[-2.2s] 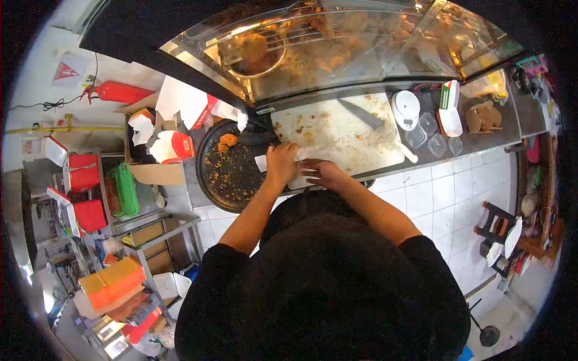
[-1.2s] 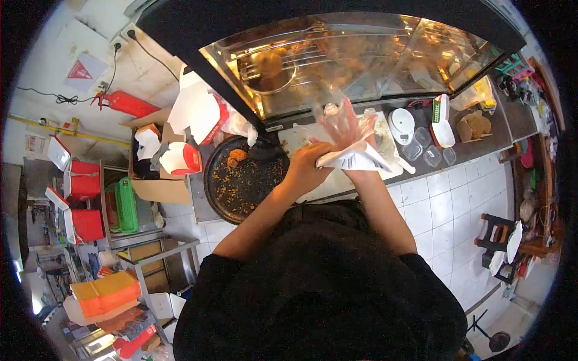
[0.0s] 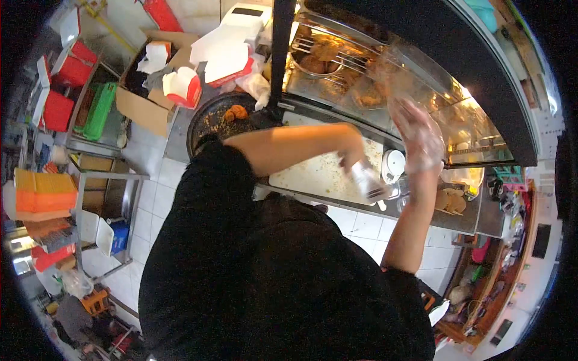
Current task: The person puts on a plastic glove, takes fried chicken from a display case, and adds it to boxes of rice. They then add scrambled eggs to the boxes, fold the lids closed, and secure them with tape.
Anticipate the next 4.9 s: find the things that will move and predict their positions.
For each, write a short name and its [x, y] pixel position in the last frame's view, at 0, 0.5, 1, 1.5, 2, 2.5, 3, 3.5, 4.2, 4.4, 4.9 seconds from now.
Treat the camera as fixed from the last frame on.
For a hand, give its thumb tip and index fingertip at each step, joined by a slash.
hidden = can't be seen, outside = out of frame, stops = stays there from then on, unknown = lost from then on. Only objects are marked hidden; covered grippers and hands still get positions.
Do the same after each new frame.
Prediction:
white paper receipt: [368, 180] [209, 204] [208, 197] [230, 162] [291, 171] [327, 147] [323, 146] [227, 154] [207, 156] [226, 153] [280, 71]
left hand: [346, 178]/[349, 173] [202, 216]/[208, 215] [205, 213]/[210, 214] [222, 180]/[226, 179] [281, 187]/[280, 191] [322, 164]/[319, 171] [320, 156]/[321, 167] [235, 174]/[243, 163] [208, 175]/[220, 170] [225, 170]/[236, 161] [290, 96]/[300, 80]
right hand: [410, 133]/[405, 103] [376, 40]/[382, 40] [355, 19]/[365, 12] [358, 30]/[367, 26] [342, 64]/[331, 48] [438, 181]/[436, 175] [429, 156]/[429, 147] [338, 20]/[339, 15] [327, 19]/[329, 15] [352, 17]/[358, 10] [354, 51]/[344, 29]

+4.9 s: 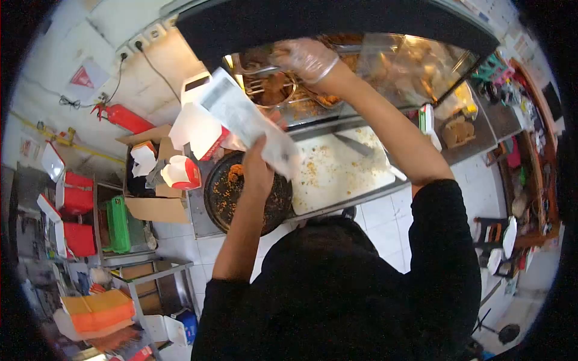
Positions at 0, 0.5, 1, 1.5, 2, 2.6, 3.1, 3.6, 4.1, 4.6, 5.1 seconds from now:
white paper receipt: [246, 122] [261, 107] [279, 87] [276, 112] [262, 123] [270, 120] [277, 80] [274, 114] [272, 85] [381, 132] [381, 118]
sliding glass door: [396, 70] [396, 70] [396, 70] [396, 70] [396, 70] [396, 70] [396, 70] [396, 70] [396, 70] [397, 76] [378, 73]
rectangular steel tray: [260, 60] [286, 55] [303, 53] [291, 65] [272, 71] [295, 62] [302, 52] hidden hidden hidden hidden
fried chicken pieces: hidden hidden hidden hidden [260, 83] [353, 63] [433, 139] stops
left hand: [264, 137]/[266, 120] [277, 117]/[266, 94] [294, 88]/[277, 71] [293, 116]/[280, 90] [284, 131]/[277, 101] [284, 126]/[274, 95] [288, 81]/[275, 62] [294, 114]/[275, 96] [296, 93]/[287, 73] [376, 106]/[393, 98] [361, 102]/[380, 92]
right hand: [289, 71]/[271, 60] [417, 133]/[415, 125] [454, 109]/[447, 106] [334, 74]/[317, 63] [296, 88]/[277, 89] [363, 60]/[352, 54] [428, 141]/[426, 137] [436, 141]/[439, 140] [435, 147]/[439, 134] [442, 142]/[446, 138] [440, 140]/[442, 136]

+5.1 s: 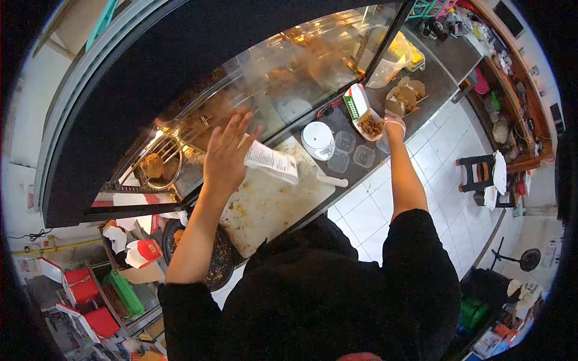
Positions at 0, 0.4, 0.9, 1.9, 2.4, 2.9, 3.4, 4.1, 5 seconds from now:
white paper receipt: [269, 161] [232, 184] [204, 210] [211, 252] [215, 234] [238, 204] [434, 215] [439, 159] [429, 68]
sliding glass door: [239, 113] [197, 138] [184, 144] hidden hidden hidden hidden hidden hidden
left hand: [239, 152]/[258, 128] [195, 193]/[205, 159] [177, 221]/[174, 186] [219, 261]/[231, 244] [213, 235]/[223, 225] [241, 209]/[244, 201] [422, 226]/[418, 226] [445, 147]/[446, 146] [416, 54]/[426, 56]
right hand: [383, 117]/[384, 111] [378, 127]/[381, 124] [369, 117]/[365, 113] [238, 197]/[240, 181] [226, 238]/[226, 232] [326, 247]/[327, 235] [400, 268]/[406, 254] [440, 197]/[436, 199] [416, 95]/[415, 91]

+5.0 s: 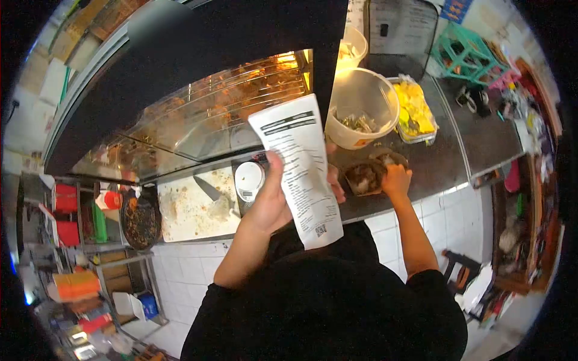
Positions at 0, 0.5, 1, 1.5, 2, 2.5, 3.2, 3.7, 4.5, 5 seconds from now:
white paper receipt: [300, 171] [420, 130] [439, 128] [419, 132] [406, 140] [403, 142] [402, 147] [400, 149] [398, 149] [411, 146]
brown paper rice box: [389, 164] [438, 156] [427, 166] stops
green scoop: hidden [416, 111] [416, 111] [416, 111] [415, 104] [425, 98] [424, 109] [425, 119] [445, 121] [454, 138]
left hand: [264, 148]/[330, 146] [391, 110]/[429, 109] [418, 109]/[441, 103] [399, 119]/[415, 110] [397, 126]/[397, 117] [393, 129]/[395, 120] [390, 133]/[392, 123] [389, 135]/[387, 127] [390, 135]/[389, 127] [401, 128]/[402, 122]
right hand: [386, 175]/[388, 169] [432, 164]/[434, 162] [433, 143]/[431, 142] [424, 122]/[424, 119] [415, 120]/[415, 116] [418, 120]/[417, 115] [420, 121]/[421, 124] [422, 129]/[421, 131] [444, 135]/[440, 140] [452, 163]/[447, 155]

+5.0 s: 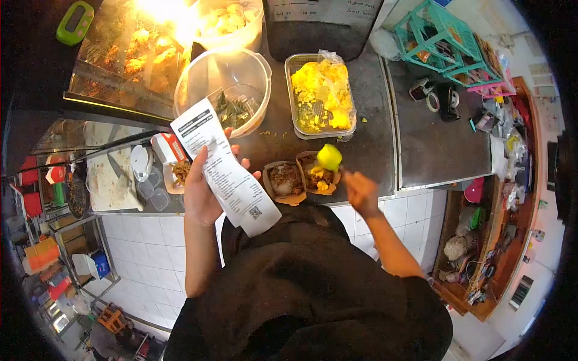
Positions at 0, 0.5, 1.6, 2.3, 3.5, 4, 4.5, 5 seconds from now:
white paper receipt: [224, 168] [207, 174] [202, 178] [190, 188] [115, 231] [99, 220] [110, 197] [168, 183]
green scoop: [330, 157] [331, 98] [310, 133] [328, 101] hidden hidden [317, 99] [317, 99]
silver foil sachets: hidden hidden hidden hidden hidden [290, 92] [355, 116] [418, 126]
left hand: [203, 148]/[228, 132] [185, 160]/[208, 139] [177, 164]/[202, 139] [151, 173]/[193, 140] [98, 229]/[108, 204] [86, 220]/[94, 196] [92, 187]/[111, 164] [164, 175]/[181, 160]
right hand: [350, 178]/[344, 167] [339, 119]/[336, 108] [335, 137]/[329, 141] [339, 125]/[344, 111] [235, 110]/[227, 101] [226, 102]/[227, 96] [270, 125]/[263, 123] [321, 170]/[324, 159]

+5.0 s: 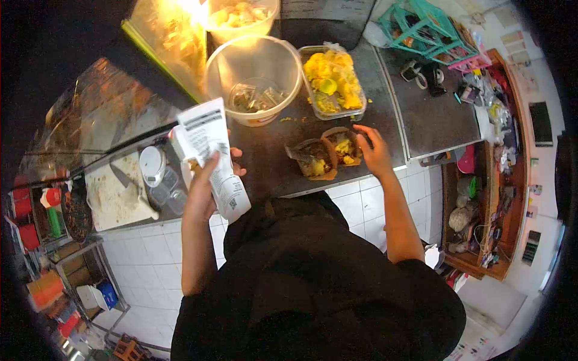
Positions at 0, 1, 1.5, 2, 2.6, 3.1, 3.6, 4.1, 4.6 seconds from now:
white paper receipt: [215, 161] [395, 105] [419, 92] [385, 82] [385, 90] [379, 95] [365, 131] [266, 220] [169, 155]
brown paper rice box: [316, 160] [411, 118] [419, 106] stops
brown paper rice box: [344, 147] [423, 121] [434, 115] stops
brown sauce sachets: hidden hidden hidden hidden hidden [455, 52] [436, 104] [433, 106] hidden
left hand: [214, 149]/[227, 136] [397, 114]/[393, 100] [427, 105]/[417, 87] [396, 90]/[386, 82] [395, 95]/[386, 91] [388, 100]/[380, 96] [375, 126]/[356, 122] [266, 208]/[257, 208] [183, 154]/[170, 158]
right hand: [359, 136]/[358, 127] [437, 124]/[437, 123] [457, 59]/[457, 57] [445, 42]/[446, 40] [441, 42]/[446, 38] [454, 49]/[452, 49] [440, 100]/[437, 99] [442, 101]/[438, 96] [312, 167]/[306, 162]

